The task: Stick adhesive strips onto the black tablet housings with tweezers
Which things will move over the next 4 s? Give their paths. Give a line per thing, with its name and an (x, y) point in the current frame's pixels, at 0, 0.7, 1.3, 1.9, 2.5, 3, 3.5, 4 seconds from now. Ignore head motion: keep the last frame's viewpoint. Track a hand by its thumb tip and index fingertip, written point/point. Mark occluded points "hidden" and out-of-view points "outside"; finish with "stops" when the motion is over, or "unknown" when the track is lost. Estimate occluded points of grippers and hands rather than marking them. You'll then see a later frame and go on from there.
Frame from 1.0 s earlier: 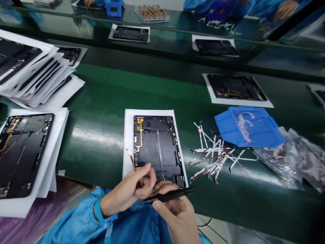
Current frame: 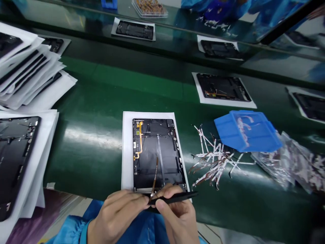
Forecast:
black tweezers: (173, 199) (163, 165) (162, 165) (161, 165) (149, 172) (144, 173) stops
thin copper adhesive flex strip: (155, 177) (151, 152) (151, 152) (150, 149) (136, 173) (132, 175) stops
slim dark pick tool: hidden hidden hidden hidden (111, 190) (108, 197) (109, 196) (110, 194)
left hand: (139, 208)/(153, 198) (129, 167)/(131, 170) (131, 166)/(132, 169) (132, 166)/(132, 168) (125, 181)/(129, 178) (122, 191)/(130, 186) (124, 189)/(133, 183) (124, 187)/(132, 184)
right hand: (160, 199)/(165, 198) (145, 162)/(150, 164) (145, 163)/(149, 163) (144, 164)/(148, 164) (146, 168)/(143, 168) (140, 169)/(139, 167) stops

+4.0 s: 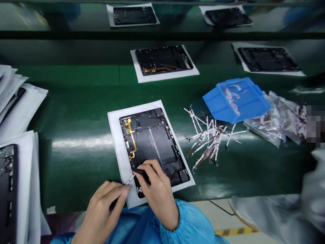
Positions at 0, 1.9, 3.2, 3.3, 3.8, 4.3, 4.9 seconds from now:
black tweezers: (142, 174) (292, 180) (160, 145) (161, 142) (160, 140) (158, 139) (156, 138)
thin copper adhesive flex strip: (131, 179) hidden (141, 157) (142, 156) (143, 154) (142, 154) (141, 152)
slim dark pick tool: (113, 204) (143, 194) hidden hidden hidden hidden hidden
left hand: (126, 193)/(133, 186) (133, 180)/(145, 172) (125, 184)/(137, 169) (125, 184)/(138, 170) (127, 185)/(136, 169) (130, 187)/(138, 168) (136, 188)/(141, 167)
right hand: (139, 170)/(136, 169) (255, 143)/(232, 142) (146, 144)/(144, 144) (146, 141)/(145, 141) (146, 138)/(145, 139) (144, 137)/(144, 138) (143, 137)/(142, 137)

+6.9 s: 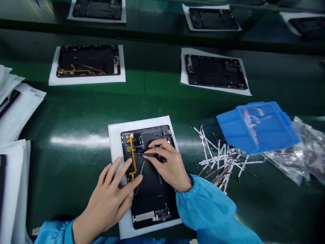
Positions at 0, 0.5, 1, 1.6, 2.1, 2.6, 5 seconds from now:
black tweezers: (154, 157) (152, 156) (152, 155) (156, 151) (170, 153) (145, 172) outside
thin copper adhesive flex strip: (141, 171) (141, 172) (141, 174) (144, 169) (141, 182) stops
left hand: (132, 191)/(142, 177) (130, 190)/(141, 177) (129, 189)/(141, 177) (132, 179)/(140, 166) (143, 146)/(138, 125) (136, 144)/(137, 131) outside
right hand: (146, 153)/(144, 155) (147, 153)/(143, 154) (147, 152)/(143, 154) (152, 149)/(149, 144) (161, 147)/(158, 138) (158, 166)/(145, 154) outside

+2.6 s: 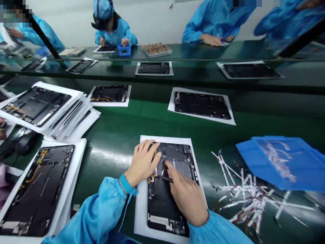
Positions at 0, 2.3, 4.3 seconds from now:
black tweezers: (165, 179) outside outside
left hand: (159, 153)/(160, 144) outside outside
right hand: (177, 176)/(166, 163) outside/(172, 236) outside/(323, 167)

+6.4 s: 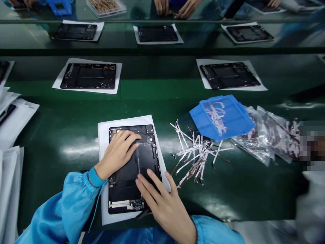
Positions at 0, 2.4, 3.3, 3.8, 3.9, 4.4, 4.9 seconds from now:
black tweezers: (145, 213) hidden (175, 165) (158, 178) (148, 172) (126, 155) (200, 148)
black tablet housing on white sheet: (89, 76) (64, 75) outside (116, 172) (120, 178) (121, 175) (123, 173)
left hand: (138, 143)/(141, 139) (48, 62)/(41, 58) outside (122, 215)/(118, 200) (127, 228)/(126, 211) (110, 221)/(116, 211) (113, 207)/(117, 196)

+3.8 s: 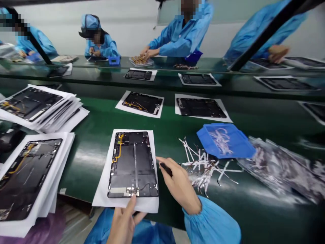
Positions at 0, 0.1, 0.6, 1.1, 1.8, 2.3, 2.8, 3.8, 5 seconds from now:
black tweezers: (166, 169) (158, 165) (142, 153) (205, 161) (209, 160) (229, 161) (165, 189) (153, 183) (144, 173)
black tablet housing on white sheet: (133, 163) (136, 166) (136, 166) (139, 163) stops
thin copper adhesive flex strip: hidden hidden hidden hidden hidden (213, 154) (131, 173) (135, 172) (133, 160)
left hand: (133, 194)/(130, 187) (136, 206)/(134, 199) (124, 194)/(129, 189) (127, 187)/(132, 179) (139, 198)/(144, 199) (155, 206)/(159, 198) (138, 174)/(140, 183) (130, 197)/(135, 190) (121, 179)/(122, 179)
right hand: (161, 163)/(153, 158) (156, 162)/(148, 156) (139, 156)/(136, 146) (200, 161)/(200, 159) (203, 160)/(201, 159) (214, 159)/(211, 160) (155, 183)/(147, 187) (138, 186)/(143, 184) (130, 173)/(132, 174)

